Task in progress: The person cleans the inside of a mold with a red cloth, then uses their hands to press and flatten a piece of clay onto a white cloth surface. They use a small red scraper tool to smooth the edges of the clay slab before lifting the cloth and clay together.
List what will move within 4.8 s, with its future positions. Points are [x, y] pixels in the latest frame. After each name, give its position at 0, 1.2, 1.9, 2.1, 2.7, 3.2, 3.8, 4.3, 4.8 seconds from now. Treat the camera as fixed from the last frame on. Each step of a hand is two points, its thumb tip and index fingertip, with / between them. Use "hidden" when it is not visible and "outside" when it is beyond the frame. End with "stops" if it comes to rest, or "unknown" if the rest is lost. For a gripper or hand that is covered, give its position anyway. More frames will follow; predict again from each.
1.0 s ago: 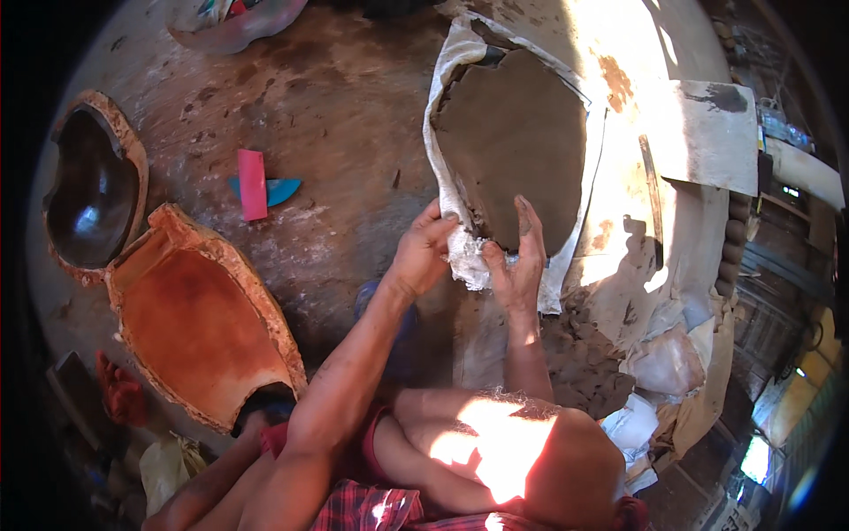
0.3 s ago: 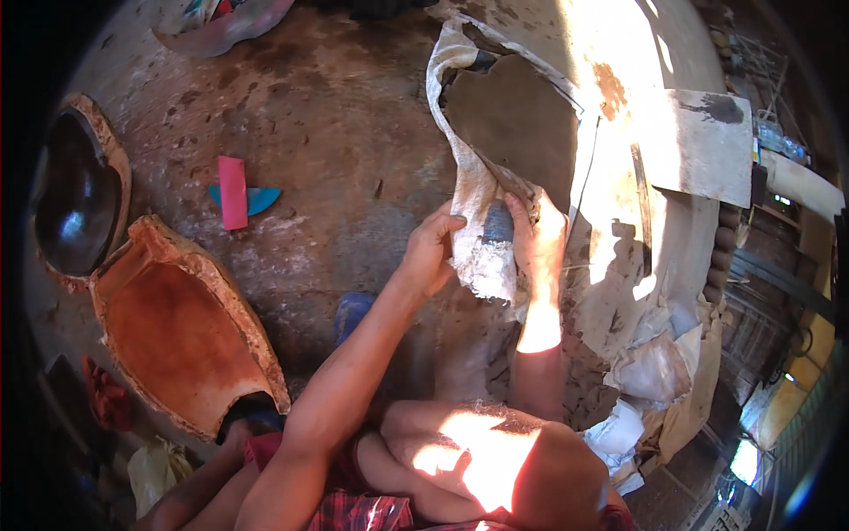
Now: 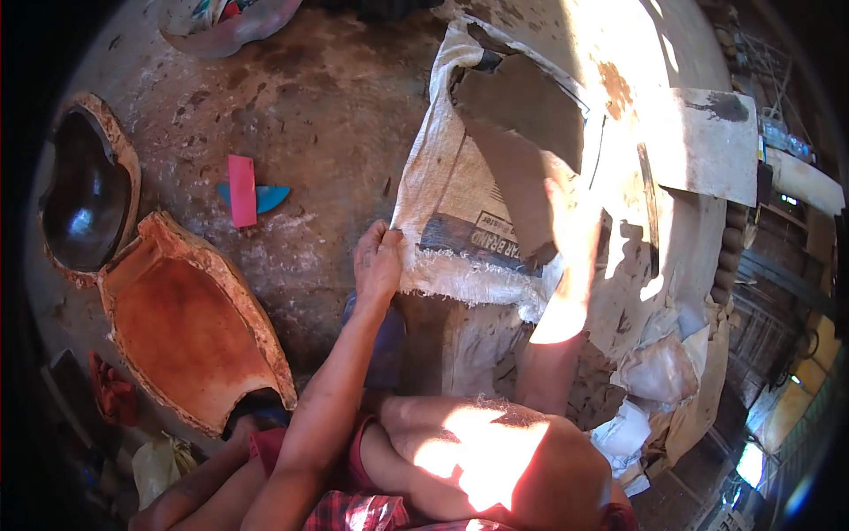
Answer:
flat gray-brown clay slab: [521, 146] [491, 203] [504, 216] [496, 207] [499, 198] [505, 186] [503, 198] [550, 182] [538, 195]
white printed woven sack cloth: [464, 206] [478, 276] stops
left hand: [393, 235]/[399, 240] [350, 216]/[335, 190] [416, 229]/[384, 231] [407, 221]/[382, 228] [418, 209]/[394, 217] [403, 222]/[391, 232] [411, 230]/[391, 234] [424, 223]/[420, 234] [505, 232]/[502, 237]
right hand: [546, 181]/[557, 166] [417, 304]/[440, 267] [528, 247]/[523, 265] [517, 240]/[514, 259] [526, 241]/[523, 257] [533, 238]/[535, 256] [523, 247]/[531, 250] [554, 227]/[550, 244] [563, 224]/[552, 248]

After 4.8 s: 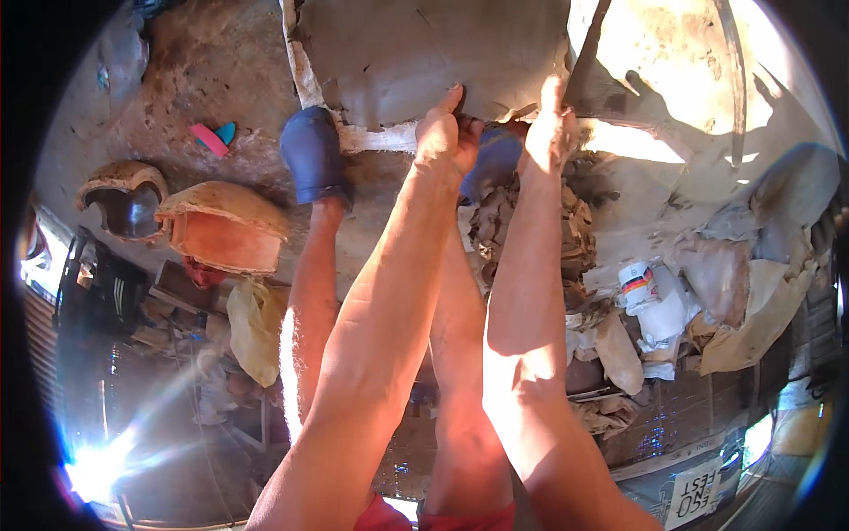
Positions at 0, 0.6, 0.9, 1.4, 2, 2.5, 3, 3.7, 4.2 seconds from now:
flat gray-brown clay slab: [431, 58] [429, 41] [424, 34] [421, 6] outside hidden hidden [265, 486] [194, 393]
left hand: [447, 84]/[450, 87] [467, 132]/[435, 62] [493, 99]/[512, 49] [517, 82]/[524, 42] [536, 25]/[535, 15] unknown
right hand: [533, 70]/[535, 94] [515, 69]/[528, 80] [541, 65]/[525, 63] [527, 59]/[510, 37] [508, 26]/[498, 7] [433, 92]/[418, 76] [334, 339]/[341, 305] [432, 382]/[449, 333] [178, 341]/[199, 270]

